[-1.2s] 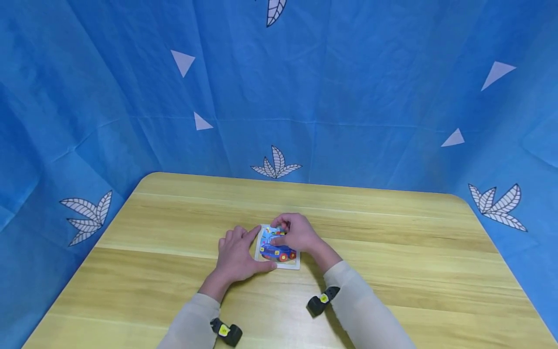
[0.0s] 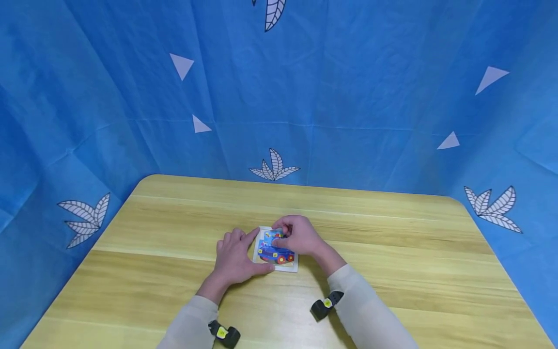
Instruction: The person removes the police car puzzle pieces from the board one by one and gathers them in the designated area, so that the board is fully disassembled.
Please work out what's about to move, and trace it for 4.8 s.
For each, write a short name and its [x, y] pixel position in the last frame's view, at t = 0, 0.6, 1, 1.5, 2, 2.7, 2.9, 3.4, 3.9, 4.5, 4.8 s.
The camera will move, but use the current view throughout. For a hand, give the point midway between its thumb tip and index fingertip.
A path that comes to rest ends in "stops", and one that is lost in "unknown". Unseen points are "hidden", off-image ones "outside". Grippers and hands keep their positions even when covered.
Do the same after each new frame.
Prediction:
light blue corner puzzle piece with yellow detail: [270, 236] [270, 237] [270, 236] [275, 236] [288, 234] [307, 232] [312, 231] stops
right hand: [274, 235] [275, 237] [275, 239] [280, 236] [294, 233] [313, 231] [317, 231] [317, 231] [317, 229] [313, 229] [304, 232]

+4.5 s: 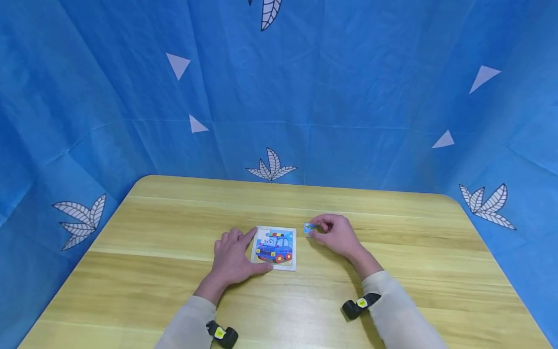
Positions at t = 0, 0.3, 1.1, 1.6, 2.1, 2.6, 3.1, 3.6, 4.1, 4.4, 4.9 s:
right hand: [311, 228] [301, 231] [281, 237] [281, 236] [280, 237] [279, 238] [280, 239] [275, 237] [270, 241] stops

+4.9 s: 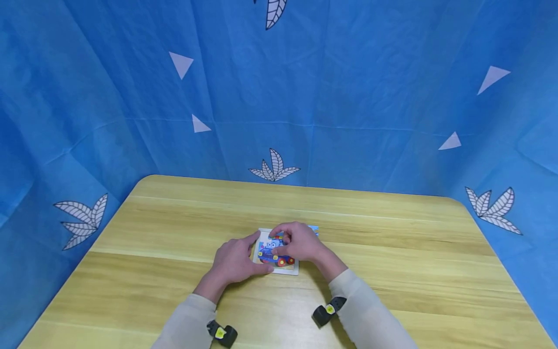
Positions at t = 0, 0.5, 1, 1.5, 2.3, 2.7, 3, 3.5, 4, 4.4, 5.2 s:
puzzle piece with police siren lights: [278, 238] [278, 238] [278, 238] [279, 238] [278, 239] [278, 239] [278, 238] [278, 239] [280, 239] [288, 239] [306, 236]
right hand: [273, 244] [273, 244] [274, 244] [273, 244] [279, 240] [280, 242] [281, 241] [281, 241] [284, 239] [293, 241] [308, 237]

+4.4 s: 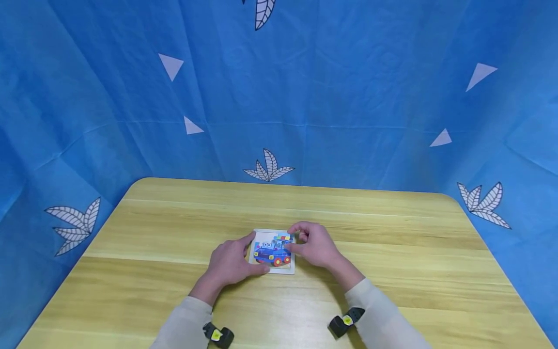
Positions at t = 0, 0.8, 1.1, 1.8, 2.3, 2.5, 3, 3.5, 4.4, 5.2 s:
puzzle piece with police siren lights: [282, 238] [300, 235] [304, 233] [319, 230] [323, 230] stops
right hand: [288, 240] [303, 236] [308, 234] [322, 231] [327, 230] [328, 230] [329, 232] [330, 231] [313, 237] [290, 237]

